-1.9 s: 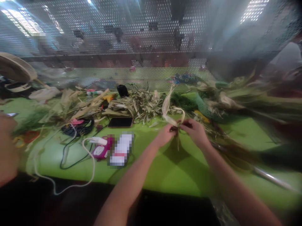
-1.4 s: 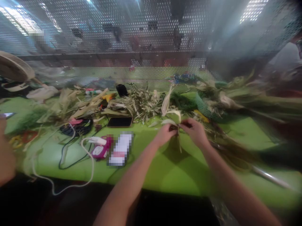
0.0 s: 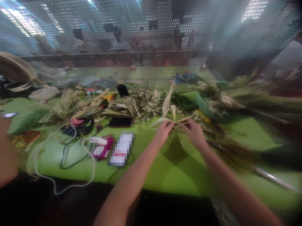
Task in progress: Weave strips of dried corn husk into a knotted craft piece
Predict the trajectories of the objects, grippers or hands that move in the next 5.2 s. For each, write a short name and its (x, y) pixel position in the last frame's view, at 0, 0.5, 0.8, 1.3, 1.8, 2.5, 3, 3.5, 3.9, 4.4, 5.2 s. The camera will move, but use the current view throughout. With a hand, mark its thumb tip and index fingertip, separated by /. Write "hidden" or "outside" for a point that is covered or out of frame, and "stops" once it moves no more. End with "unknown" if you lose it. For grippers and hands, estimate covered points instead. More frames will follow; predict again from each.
left hand: (175, 122)/(175, 126) (181, 127)/(180, 128) (176, 123)/(174, 124) (177, 124)/(174, 127) (182, 130)/(180, 131) (173, 123)/(172, 126) (175, 124)/(174, 128) (176, 130)/(174, 132) (174, 123)/(172, 125) (175, 123)/(172, 126) (178, 125)/(177, 126)
right hand: (179, 124)/(179, 124) (181, 122)/(183, 125) (174, 128)/(177, 130) (177, 127)/(177, 126) (178, 126)/(180, 127) (179, 123)/(178, 128) (180, 122)/(182, 130) (174, 131)/(172, 131) (178, 127)/(176, 125) (180, 129)/(175, 125) (180, 124)/(181, 127)

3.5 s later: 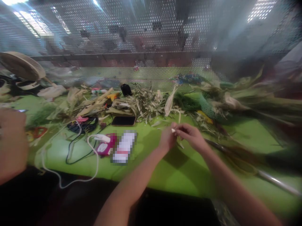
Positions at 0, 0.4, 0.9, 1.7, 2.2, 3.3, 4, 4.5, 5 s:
left hand: (179, 130)/(176, 132) (176, 123)/(174, 125) (177, 123)/(174, 126) (180, 125)/(179, 126) (178, 123)/(175, 126) (182, 130)/(180, 131) (180, 131)/(179, 132) (179, 129)/(176, 131) (179, 130)/(176, 132)
right hand: (177, 131)/(175, 131) (181, 127)/(179, 125) (182, 129)/(177, 125) (183, 124)/(183, 127) (180, 126)/(181, 126) (183, 126)/(185, 126) (191, 119)/(193, 119) (183, 127)/(183, 128) (183, 127)/(184, 129)

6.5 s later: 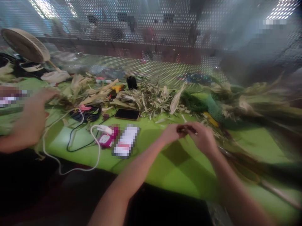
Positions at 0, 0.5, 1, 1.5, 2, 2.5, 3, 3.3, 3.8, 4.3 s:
woven corn husk strips: (185, 127) (176, 123) (177, 123) (170, 122) (181, 123) (183, 125) (189, 128) (184, 126) (183, 125) (180, 123)
left hand: (186, 134)/(185, 134) (179, 120)/(177, 118) (179, 120)/(177, 118) (173, 115)/(170, 117) (182, 121)/(179, 122) (186, 130)/(186, 129) (191, 135)/(189, 138) (186, 126)/(184, 130) (184, 122)/(183, 126) unknown
right hand: (188, 130)/(183, 126) (183, 131)/(181, 129) (179, 129)/(177, 128) (179, 138)/(177, 139) (187, 125)/(188, 125) (188, 125)/(189, 123) (191, 124)/(191, 126) (191, 124)/(191, 123) (192, 123)/(193, 122) (184, 127)/(184, 131)

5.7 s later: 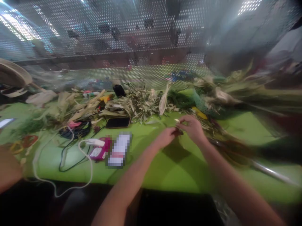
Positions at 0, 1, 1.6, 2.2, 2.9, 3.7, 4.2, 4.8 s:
woven corn husk strips: (178, 125) (172, 123) (173, 123) (171, 122) (173, 123) (173, 125) (171, 127) (171, 123)
left hand: (180, 133)/(183, 135) (172, 121)/(171, 125) (173, 121)/(172, 125) (173, 122)/(172, 123) (173, 122)/(171, 123) (172, 122)/(171, 123) (170, 123)/(170, 123) (169, 120)/(169, 120)
right hand: (176, 123)/(178, 125) (174, 125)/(176, 127) (175, 123)/(176, 123) (180, 119)/(182, 118) (174, 127)/(174, 129) (175, 129)/(176, 129) (173, 131)/(174, 130) (172, 124)/(173, 129)

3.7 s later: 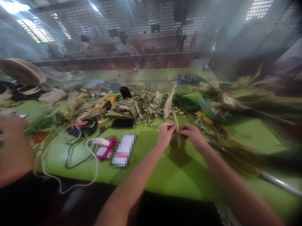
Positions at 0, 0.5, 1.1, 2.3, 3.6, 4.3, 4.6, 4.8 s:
left hand: (177, 126)/(175, 126) (174, 126)/(175, 126) (174, 123)/(174, 123) (179, 128)/(181, 128) (175, 125)/(178, 128) (180, 127)/(179, 130) (181, 128)/(180, 130) (183, 131)/(182, 132)
right hand: (180, 133)/(181, 132) (178, 135)/(178, 133) (177, 127)/(178, 132) (179, 126)/(182, 125) (180, 126)/(180, 126) (183, 125)/(184, 125) (184, 123)/(185, 124) (183, 125)/(183, 123)

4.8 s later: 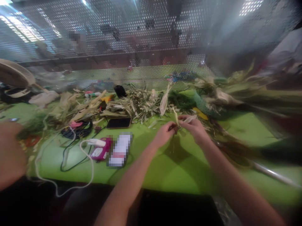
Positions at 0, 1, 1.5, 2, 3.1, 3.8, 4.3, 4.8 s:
woven corn husk strips: (178, 124) (173, 122) (173, 124) (176, 125) (166, 123) (166, 122) (172, 124) (170, 123)
left hand: (179, 128)/(178, 129) (172, 122)/(172, 126) (174, 123)/(172, 125) (178, 128)/(177, 128) (169, 120)/(167, 122) (171, 123)/(170, 122) (175, 125)/(174, 124) (171, 124)/(170, 123)
right hand: (178, 122)/(179, 120) (176, 123)/(179, 125) (176, 123)/(177, 124) (178, 123)/(178, 124) (173, 132)/(165, 129) (168, 133)/(165, 133) (176, 123)/(177, 125) (175, 127)/(176, 124)

